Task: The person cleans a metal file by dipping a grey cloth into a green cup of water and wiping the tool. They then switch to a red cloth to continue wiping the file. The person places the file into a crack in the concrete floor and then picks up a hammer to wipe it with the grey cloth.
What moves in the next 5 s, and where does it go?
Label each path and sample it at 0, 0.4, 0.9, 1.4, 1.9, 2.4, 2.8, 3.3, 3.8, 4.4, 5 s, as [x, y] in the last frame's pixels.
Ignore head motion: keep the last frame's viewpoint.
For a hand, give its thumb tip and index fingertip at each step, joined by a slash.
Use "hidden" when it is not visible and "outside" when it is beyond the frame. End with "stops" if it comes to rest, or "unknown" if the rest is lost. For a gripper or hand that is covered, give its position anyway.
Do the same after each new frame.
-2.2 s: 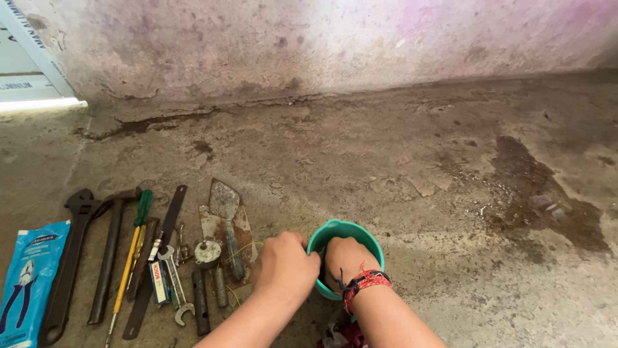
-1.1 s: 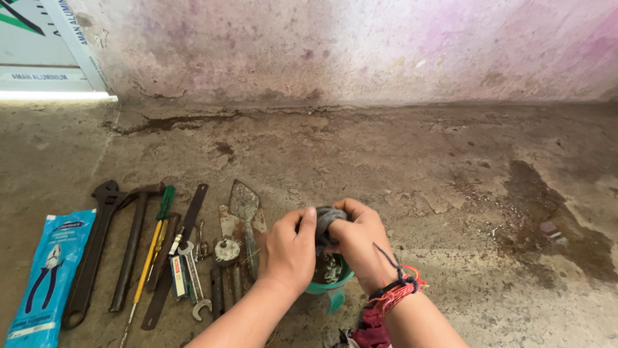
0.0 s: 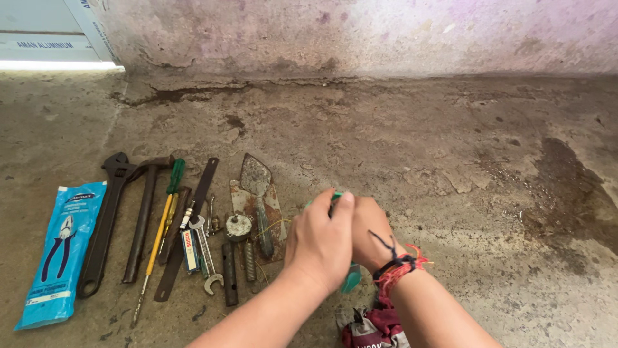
grey cloth: [341, 218] [341, 222] [346, 212] [351, 201] [352, 208] hidden hidden hidden hidden hidden [359, 192]
left hand: [344, 198]/[331, 196] [326, 191]/[335, 196] [328, 184]/[351, 179] [343, 172]/[365, 180] [340, 163]/[361, 185] [330, 169]/[333, 161] [325, 180]/[354, 189] [326, 168]/[347, 162] [355, 165]/[373, 190] [349, 170]/[370, 196] [340, 175]/[337, 164]
right hand: [326, 223]/[332, 214] [338, 182]/[332, 211] [340, 194]/[335, 181] [362, 175]/[333, 181] [363, 169]/[335, 177] [338, 175]/[327, 179] [344, 180]/[330, 201] [338, 177]/[326, 167] [378, 167]/[341, 178] [380, 172]/[340, 183] [342, 183]/[340, 176]

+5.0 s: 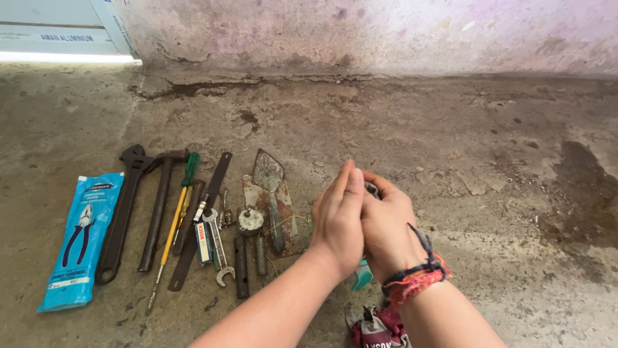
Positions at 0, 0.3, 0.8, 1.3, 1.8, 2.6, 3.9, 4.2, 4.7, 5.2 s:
grey cloth: [371, 190] [350, 212] [356, 210] [361, 209] [367, 207] [370, 207] [175, 256] [187, 253] [143, 253] [151, 246]
left hand: [352, 173]/[349, 162] [325, 170]/[353, 175] [335, 164]/[363, 172] [358, 174]/[388, 186] [356, 175]/[376, 202] [350, 167]/[379, 197] [116, 246]/[146, 258] [180, 294]/[182, 285] [117, 263]/[133, 209] [128, 256]/[130, 250]
right hand: [354, 181]/[352, 174] [355, 171]/[345, 208] [344, 172]/[338, 157] [371, 164]/[357, 159] [395, 159]/[361, 171] [387, 163]/[356, 178] [186, 206]/[192, 216] [177, 208]/[186, 206] [197, 204]/[206, 238] [177, 248]/[177, 214]

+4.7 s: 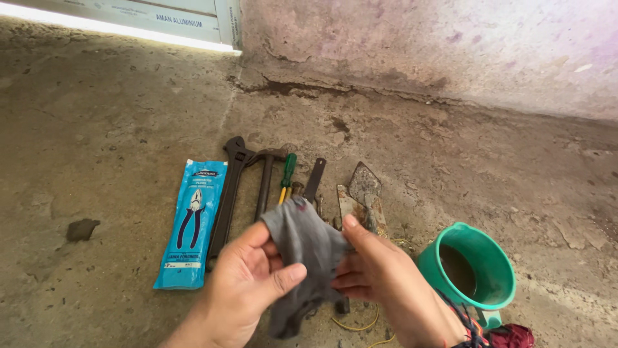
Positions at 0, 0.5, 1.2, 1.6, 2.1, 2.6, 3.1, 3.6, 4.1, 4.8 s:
grey cloth: [302, 259] [294, 250] [318, 257] [308, 270] [326, 265] [283, 272] [290, 270] [296, 249] [341, 262] [315, 275]
left hand: [302, 270]/[306, 216] [268, 254]/[263, 247] [285, 257]/[274, 250] [291, 274]/[275, 244] [284, 260]/[307, 249] [280, 260]/[278, 228] [291, 264]/[285, 228] [264, 276]/[281, 275] [257, 313]/[264, 319] [292, 290]/[289, 277]
right hand: [352, 218]/[340, 250] [329, 259]/[324, 222] [343, 272]/[338, 233] [342, 254]/[333, 245] [348, 222]/[346, 219] [313, 250]/[312, 260] [311, 259]/[320, 226] [333, 248]/[316, 223] [365, 252]/[369, 258] [327, 285]/[313, 223]

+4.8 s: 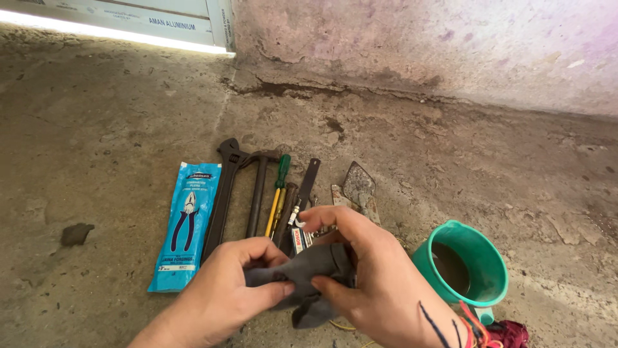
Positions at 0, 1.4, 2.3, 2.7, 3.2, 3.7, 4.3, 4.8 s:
grey cloth: [309, 277] [337, 247] [333, 253] [319, 260] [360, 229] [278, 248] [285, 247] [286, 257]
dark metal file: [284, 215] [284, 215] [283, 215] [304, 252] [299, 273] [279, 230] hidden hidden
left hand: [286, 293]/[283, 280] [273, 259]/[273, 251] [274, 223]/[272, 236] [306, 292]/[298, 299] [290, 290]/[280, 282] [252, 244]/[287, 246] [259, 244]/[290, 241] [251, 248]/[288, 255]
right hand: [320, 286]/[305, 225] [337, 242]/[335, 222] [334, 236]/[341, 222] [303, 260]/[310, 236] [355, 218]/[351, 197] [258, 272]/[267, 238] [290, 250]/[292, 232] [269, 251]/[288, 233]

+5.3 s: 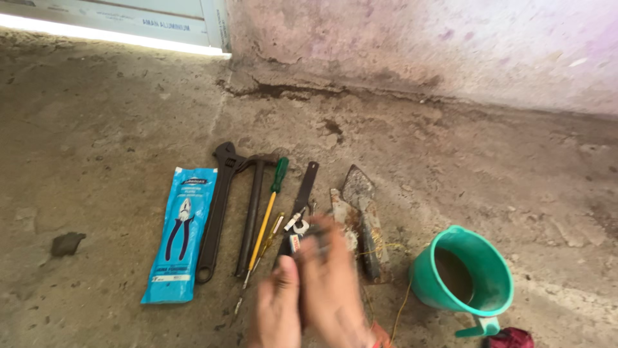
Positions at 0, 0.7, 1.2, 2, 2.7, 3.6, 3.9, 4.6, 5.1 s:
grey cloth: [314, 240] [348, 231] [313, 236] [309, 248] [329, 246] [286, 257] [288, 251] [277, 264] [257, 277]
dark metal file: hidden [357, 277] [306, 247] [311, 266] [315, 277] hidden hidden hidden [289, 252]
left hand: [282, 262]/[311, 253] [299, 281]/[333, 270] [293, 252]/[306, 244] [299, 265]/[304, 256] [294, 273]/[306, 273] [259, 259]/[293, 269] [261, 252]/[289, 271] [244, 251]/[277, 263] [221, 252]/[273, 260]
right hand: [303, 243]/[314, 219] [335, 236]/[335, 217] [318, 240]/[324, 212] [308, 255]/[323, 221] [326, 253]/[338, 232] [295, 264]/[294, 245] [296, 262]/[296, 242] [283, 270]/[280, 251] [260, 293]/[255, 269]

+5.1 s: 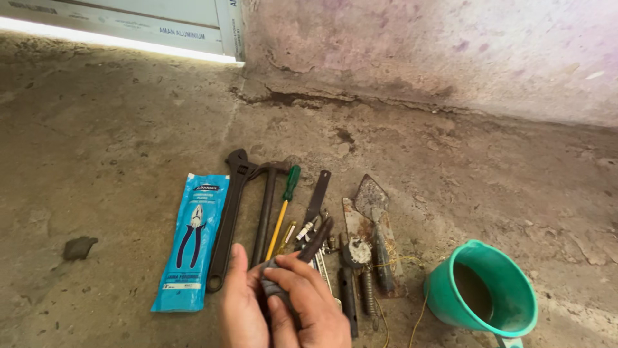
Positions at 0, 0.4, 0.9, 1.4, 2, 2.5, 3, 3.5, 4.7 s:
grey cloth: [273, 280] [305, 269] [295, 271] [295, 266] [286, 275] [300, 258] [272, 287] [270, 308] [290, 285]
dark metal file: [302, 256] [301, 318] [292, 317] [281, 313] [275, 327] [291, 314] [278, 264] [264, 277] [283, 267]
left hand: [234, 254]/[286, 263] [281, 244]/[310, 280] [267, 246]/[295, 246] [229, 240]/[293, 229] [229, 236]/[295, 227] [240, 231]/[301, 225] [214, 233]/[277, 226] [212, 242]/[259, 235] [248, 249]/[282, 241]
right hand: [276, 297]/[271, 273] [311, 267]/[306, 246] [297, 275]/[293, 254] [297, 274]/[304, 256] [286, 289]/[293, 271] [303, 265]/[307, 248] [272, 294]/[286, 270] [258, 321]/[282, 286] [287, 281]/[298, 269]

